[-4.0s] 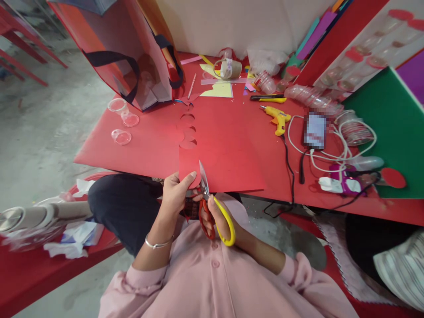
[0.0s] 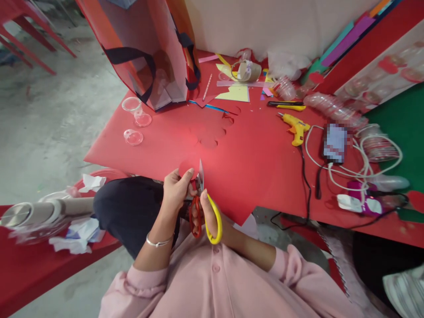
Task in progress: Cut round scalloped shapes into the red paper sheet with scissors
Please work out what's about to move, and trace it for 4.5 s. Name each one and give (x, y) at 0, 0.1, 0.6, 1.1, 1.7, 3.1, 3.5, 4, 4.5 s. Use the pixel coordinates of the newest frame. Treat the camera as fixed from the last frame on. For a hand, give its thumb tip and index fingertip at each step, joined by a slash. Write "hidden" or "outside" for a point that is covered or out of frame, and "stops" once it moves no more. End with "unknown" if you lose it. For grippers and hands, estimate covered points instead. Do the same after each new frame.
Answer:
right hand: (201, 189)/(193, 211) (204, 188)/(193, 210) (202, 191)/(193, 210) (202, 192)/(192, 210) (202, 192)/(193, 210) (203, 193)/(195, 212) (203, 193)/(192, 204) (204, 192)/(191, 199) (203, 193)/(193, 200)

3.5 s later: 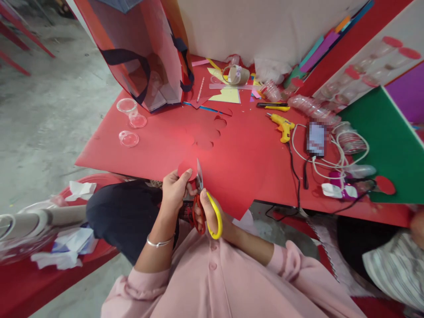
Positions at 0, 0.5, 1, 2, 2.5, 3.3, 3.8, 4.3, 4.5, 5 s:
scissors with yellow and red handles: (204, 198) (204, 198) (206, 197) (209, 196) (210, 195) (213, 193) stops
right hand: (204, 189)/(193, 202) (204, 189)/(191, 197) (204, 189)/(193, 198) (209, 186)/(196, 197) (210, 185)/(198, 196) (210, 185)/(200, 196) (211, 184)/(201, 196) stops

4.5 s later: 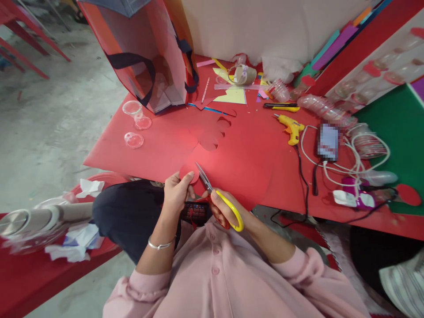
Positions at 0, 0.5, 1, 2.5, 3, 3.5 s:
scissors with yellow and red handles: (215, 196) (216, 195) (217, 194) (218, 197) (218, 212) (218, 237)
red paper sheet with scalloped edge: (235, 164) (236, 164) (235, 164) (229, 165) (227, 169) (286, 203)
left hand: (195, 171)/(190, 182) (195, 171)/(190, 182) (194, 171)/(189, 181) (196, 168)/(192, 182) (176, 161)/(175, 175) (197, 197)/(186, 209)
right hand: (211, 189)/(202, 200) (212, 190)/(205, 201) (212, 190)/(211, 204) (214, 194)/(208, 201) unknown

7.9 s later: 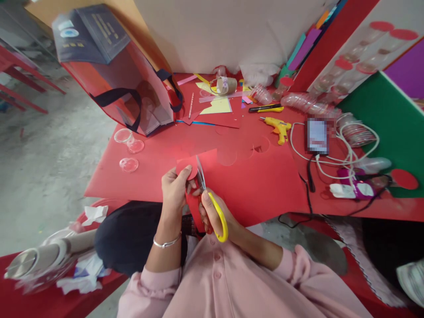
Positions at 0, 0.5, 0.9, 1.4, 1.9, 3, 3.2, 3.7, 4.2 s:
left hand: (193, 166)/(190, 179) (192, 164)/(189, 178) (192, 164)/(189, 177) (192, 163)/(189, 176) (191, 162)/(188, 174) (191, 160)/(188, 173) (192, 159)/(189, 171) (192, 155)/(190, 167) (191, 156)/(188, 168)

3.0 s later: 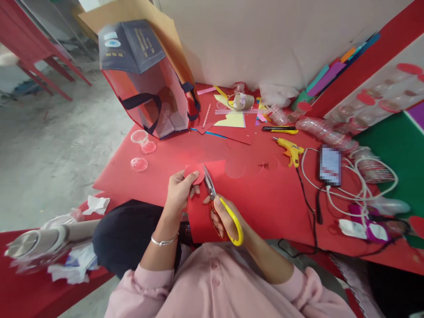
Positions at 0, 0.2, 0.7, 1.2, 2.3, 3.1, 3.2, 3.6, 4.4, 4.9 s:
scissors with yellow and red handles: (217, 202) (217, 202) (218, 203) (217, 202) (217, 202) (217, 200) (217, 200) (217, 200) (221, 195) (228, 188)
left hand: (201, 172)/(196, 183) (201, 171)/(196, 182) (202, 167)/(198, 178) (201, 167)/(196, 178) (201, 169)/(194, 178) (201, 169)/(194, 180) (200, 169)/(194, 180) (201, 169)/(193, 180) (205, 165)/(198, 173) (213, 159)/(204, 170)
right hand: (215, 196)/(205, 205) (216, 196)/(206, 205) (214, 198)/(205, 206) (213, 198)/(205, 207) (214, 197)/(205, 206) (213, 195)/(203, 204) (212, 196)/(204, 204) (212, 196)/(203, 205) (217, 190)/(208, 201) (225, 183)/(215, 196)

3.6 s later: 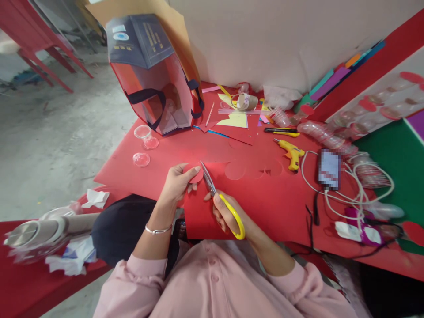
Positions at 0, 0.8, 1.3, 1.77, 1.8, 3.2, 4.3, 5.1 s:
scissors with yellow and red handles: (218, 198) (222, 193) (229, 187) (231, 181) (231, 181) (227, 175) (229, 175) (231, 174)
red paper sheet with scalloped edge: (244, 202) (243, 201) (247, 197) (247, 192) stops
left hand: (204, 167)/(195, 177) (208, 162)/(200, 171) (216, 157)/(206, 167) (217, 153)/(207, 161) (216, 153)/(207, 161) (213, 152)/(206, 158) (215, 154)/(208, 158) (216, 155)/(208, 159)
right hand: (214, 194)/(204, 202) (219, 187)/(209, 198) (227, 181)/(216, 193) (229, 175)/(217, 188) (229, 174)/(217, 187) (225, 170)/(212, 180) (226, 171)/(215, 182) (229, 170)/(218, 182)

